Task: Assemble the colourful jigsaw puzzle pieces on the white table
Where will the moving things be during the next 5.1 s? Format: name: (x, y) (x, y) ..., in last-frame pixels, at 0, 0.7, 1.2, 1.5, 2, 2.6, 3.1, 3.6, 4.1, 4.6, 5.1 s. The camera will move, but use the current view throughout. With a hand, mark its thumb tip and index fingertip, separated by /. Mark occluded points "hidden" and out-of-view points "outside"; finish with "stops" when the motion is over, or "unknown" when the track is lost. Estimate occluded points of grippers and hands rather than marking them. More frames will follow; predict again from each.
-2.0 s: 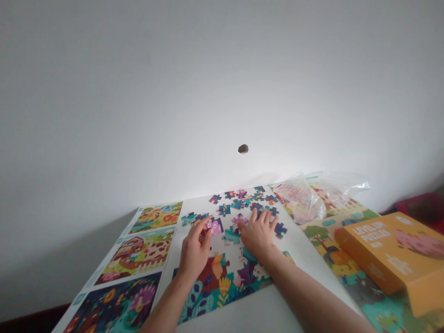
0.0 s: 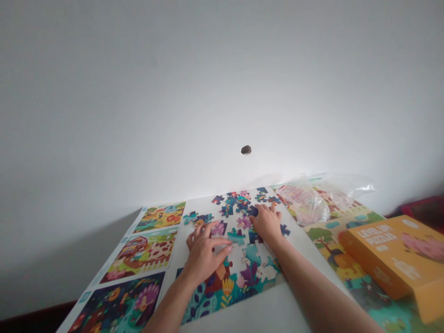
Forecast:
dark blue puzzle piece: (253, 211) (244, 215) (240, 218) (256, 208) stops
left hand: (227, 246)/(230, 243) (226, 245)/(229, 240) (226, 245)/(228, 242) (224, 244)/(224, 246) (223, 242)/(222, 243) (217, 237)/(220, 239) (214, 237)/(217, 235) (213, 237)/(218, 235) stops
right hand: (253, 216)/(256, 206) (246, 215)/(243, 214) (242, 215)/(241, 218) (257, 208)/(261, 210) (256, 213)/(258, 213) (263, 221)/(259, 220) (256, 229)/(261, 224) (260, 222)/(263, 221) stops

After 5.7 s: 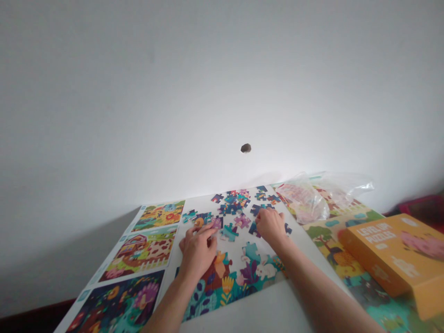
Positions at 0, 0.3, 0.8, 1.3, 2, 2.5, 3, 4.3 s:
left hand: (212, 237)/(217, 230) (211, 237)/(217, 230) (217, 239)/(222, 237) (218, 240)/(223, 234) (217, 242)/(220, 241) (219, 241)/(221, 240) (223, 240)/(226, 234) (223, 238)/(227, 238)
right hand: (262, 220)/(260, 221) (260, 218)/(259, 219) (234, 238)/(236, 224) (235, 245)/(233, 225) (236, 246)/(232, 229) (235, 232)/(234, 228) (232, 226)/(234, 234) (229, 235)/(222, 237)

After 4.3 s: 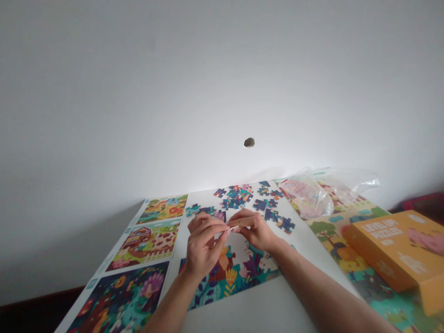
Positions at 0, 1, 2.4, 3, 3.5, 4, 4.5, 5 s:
teal puzzle piece: (232, 227) (231, 238) (238, 252) (239, 223) (231, 220) stops
left hand: (226, 231)/(230, 232) (225, 226)/(224, 231) (226, 232)/(225, 243) (222, 226)/(223, 218) (229, 235)/(234, 232) (206, 231)/(208, 220) (211, 231)/(215, 223) (212, 230)/(212, 220)
right hand: (233, 229)/(225, 230) (232, 230)/(234, 233) (230, 244)/(228, 245) (239, 215)/(238, 216) (238, 222)/(235, 215) (241, 226)/(236, 216) stops

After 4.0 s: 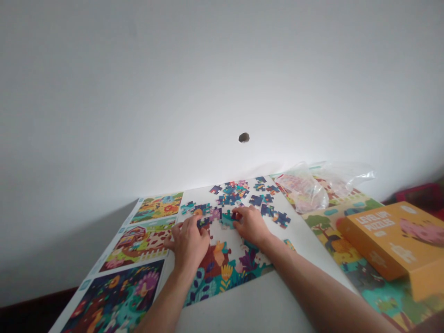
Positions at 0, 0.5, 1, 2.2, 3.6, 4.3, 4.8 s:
teal puzzle piece: (228, 218) (229, 219) (228, 219) (218, 218) hidden (191, 217) hidden
left hand: (201, 228)/(203, 218) (206, 229)/(211, 221) (207, 227)/(207, 217) (210, 223)/(210, 223) (207, 215)/(206, 208) (192, 204)/(199, 202) (208, 212)/(212, 203)
right hand: (237, 223)/(232, 213) (237, 224)/(232, 214) (237, 224)/(233, 215) (231, 218)/(229, 216) (233, 229)/(229, 222) stops

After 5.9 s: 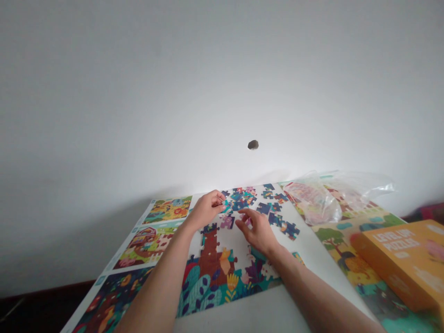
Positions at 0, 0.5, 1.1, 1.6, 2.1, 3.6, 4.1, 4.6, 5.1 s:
teal and orange puzzle piece: (226, 205) (237, 229) (240, 248) (242, 256) (242, 256) (241, 258) stops
left hand: (226, 209)/(226, 204) (232, 232)/(231, 234) (236, 244)/(235, 238) (235, 249)/(233, 246) (227, 251)/(235, 239) (235, 268)/(234, 247) stops
right hand: (239, 222)/(238, 215) (241, 218)/(242, 222) (236, 234)/(237, 234) (240, 245)/(238, 242) (240, 244)/(237, 242) (243, 256)/(240, 247) (242, 257)/(240, 247) (243, 242)/(240, 227) (245, 267)/(232, 224)

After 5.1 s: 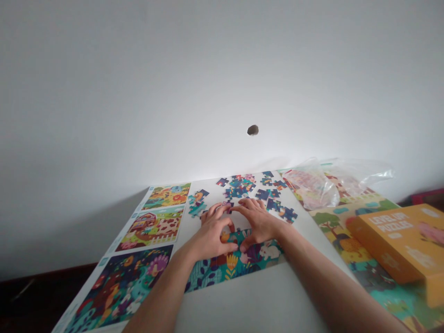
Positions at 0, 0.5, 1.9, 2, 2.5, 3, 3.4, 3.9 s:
left hand: (234, 247)/(232, 232) (233, 241)/(232, 233) (234, 242)/(238, 233) (234, 242)/(238, 234) (229, 234)/(237, 232) (235, 238)/(233, 235) stops
right hand: (243, 248)/(231, 209) (238, 239)/(237, 217) (240, 231)/(242, 207) (240, 237)/(240, 210) (242, 227)/(243, 209) (247, 216)/(245, 206) (262, 205)/(256, 200) (259, 203)/(255, 203)

